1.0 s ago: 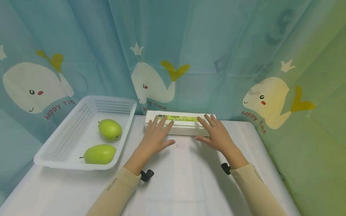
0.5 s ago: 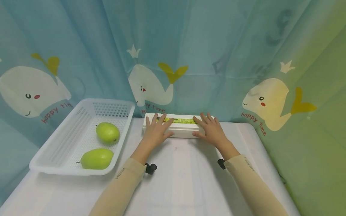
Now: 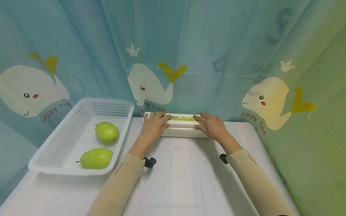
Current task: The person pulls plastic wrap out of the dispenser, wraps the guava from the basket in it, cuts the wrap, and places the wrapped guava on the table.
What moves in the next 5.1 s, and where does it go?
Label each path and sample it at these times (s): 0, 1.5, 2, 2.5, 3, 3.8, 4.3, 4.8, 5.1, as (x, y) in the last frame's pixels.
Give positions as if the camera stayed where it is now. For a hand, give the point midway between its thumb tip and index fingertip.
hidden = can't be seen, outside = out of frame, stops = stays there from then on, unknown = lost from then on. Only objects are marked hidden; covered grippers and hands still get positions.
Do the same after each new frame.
white dispenser lid: (180, 118) (178, 105) stops
left hand: (171, 121) (158, 109) (157, 114) (156, 120) (154, 117) (154, 115) stops
right hand: (194, 122) (204, 102) (202, 105) (201, 118) (203, 121) (201, 124) (201, 121) (199, 121) (201, 123)

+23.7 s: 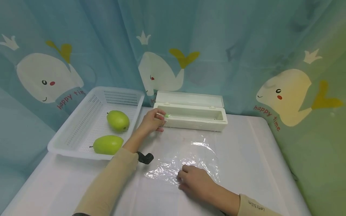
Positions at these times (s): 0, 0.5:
clear plastic wrap: (185, 156) (188, 149)
right hand: (179, 185) (188, 163)

